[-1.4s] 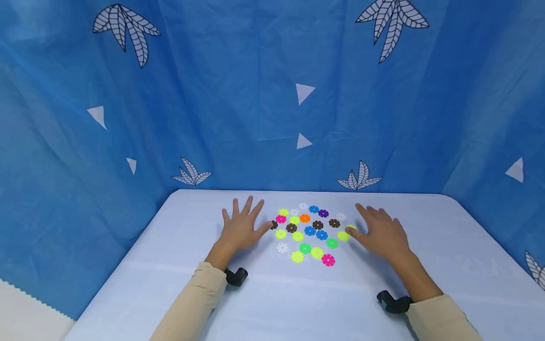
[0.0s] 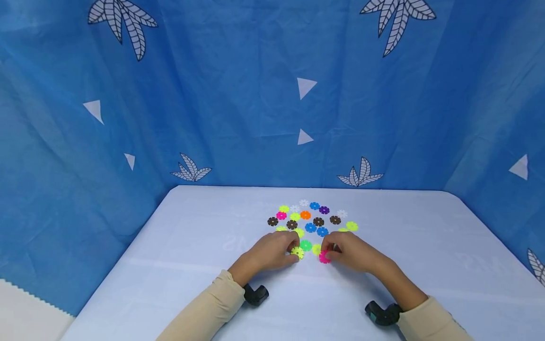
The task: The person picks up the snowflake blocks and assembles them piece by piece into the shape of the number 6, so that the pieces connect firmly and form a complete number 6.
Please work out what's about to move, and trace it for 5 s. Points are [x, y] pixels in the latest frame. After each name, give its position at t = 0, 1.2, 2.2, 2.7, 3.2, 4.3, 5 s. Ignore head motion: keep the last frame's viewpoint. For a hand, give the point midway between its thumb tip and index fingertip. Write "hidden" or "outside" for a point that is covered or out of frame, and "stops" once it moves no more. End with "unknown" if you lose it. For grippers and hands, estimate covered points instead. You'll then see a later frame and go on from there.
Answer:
yellow snowflake block: [298, 253] [306, 257] [304, 263] [303, 268] [302, 266] stops
pink snowflake block: [324, 257] [312, 254] [310, 257] [309, 256] [309, 257] [309, 259] [309, 262]
yellow snowflake block: [317, 249] [317, 249] [317, 249] [317, 249] [320, 254] [318, 257] [318, 260]
left hand: [298, 257] [306, 258] [307, 264] [306, 263] [306, 262] [307, 264] [308, 268]
right hand: [324, 259] [314, 260] [310, 262] [321, 256] [322, 253] [319, 254] [317, 258]

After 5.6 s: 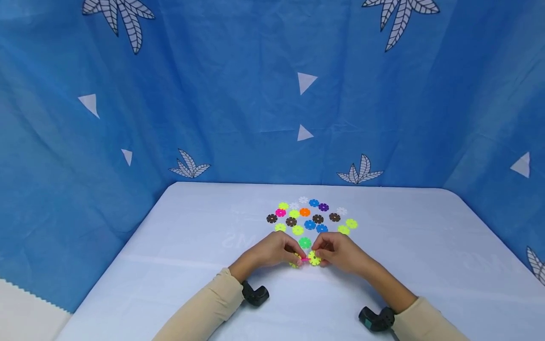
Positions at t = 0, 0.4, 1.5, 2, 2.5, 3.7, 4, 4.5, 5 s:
green snowflake block: hidden hidden [332, 237] [333, 241] [324, 250] stops
right hand: [313, 256] [313, 257] [333, 241] [335, 243] [328, 254] stops

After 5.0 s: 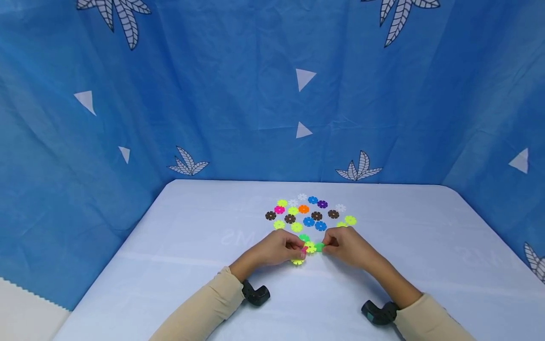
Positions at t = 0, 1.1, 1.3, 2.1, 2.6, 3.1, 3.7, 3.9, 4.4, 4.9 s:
pink snowflake block: [304, 251] [302, 255] [301, 255] [298, 258] stops
yellow snowflake block: [341, 224] [341, 224] [341, 224] [341, 224] [344, 230] [339, 237] [324, 252] stops
right hand: [324, 253] [320, 254] [318, 254] [342, 232] [346, 234] [343, 237] [326, 250] [325, 252] stops

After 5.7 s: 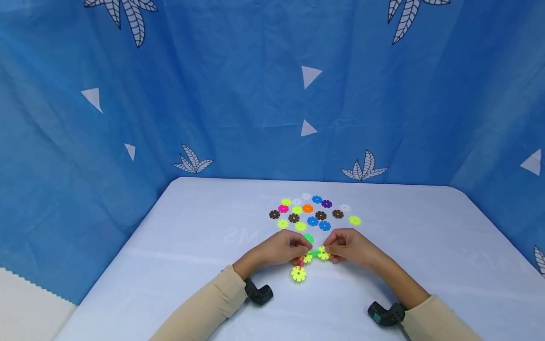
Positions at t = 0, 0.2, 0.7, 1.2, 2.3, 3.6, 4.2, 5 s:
blue snowflake block: [324, 225] [324, 225] [324, 225] [324, 225] [329, 231] [329, 246] stops
right hand: [325, 251] [324, 250] [325, 246] [330, 230] [334, 233] [334, 250] [332, 249] [330, 249]

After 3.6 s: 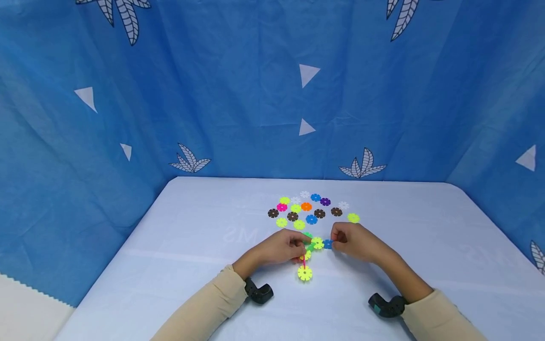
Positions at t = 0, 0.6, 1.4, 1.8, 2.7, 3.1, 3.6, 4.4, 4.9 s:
green snowflake block: [308, 236] [308, 236] [308, 236] [308, 236] [308, 236] [309, 234] [319, 236] [335, 242] [334, 244]
right hand: [333, 248] [331, 248] [329, 248] [327, 248] [314, 233] [307, 239] [321, 239] [338, 240] [337, 243]

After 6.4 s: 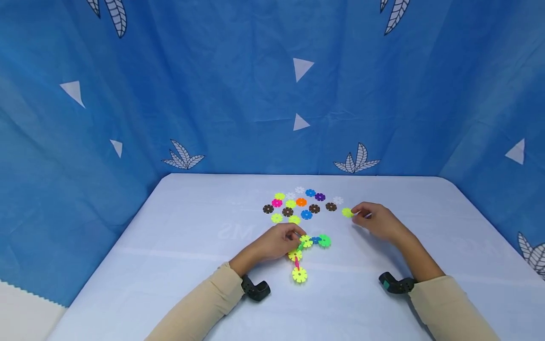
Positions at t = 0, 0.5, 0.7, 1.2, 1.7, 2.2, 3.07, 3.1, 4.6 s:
yellow snowflake block: [300, 276] [300, 275] [299, 275] [302, 272] [302, 271] [304, 272] [308, 272] stops
green snowflake block: [324, 242] [325, 241] [325, 241] [322, 237] [319, 234] [318, 234] [316, 232] stops
yellow snowflake block: [347, 212] [351, 218] [353, 219] [352, 224] [333, 236] [330, 236] [324, 233] stops
right hand: [352, 219] [351, 221] [352, 221] [355, 225] [336, 238] [332, 238] [328, 239] stops

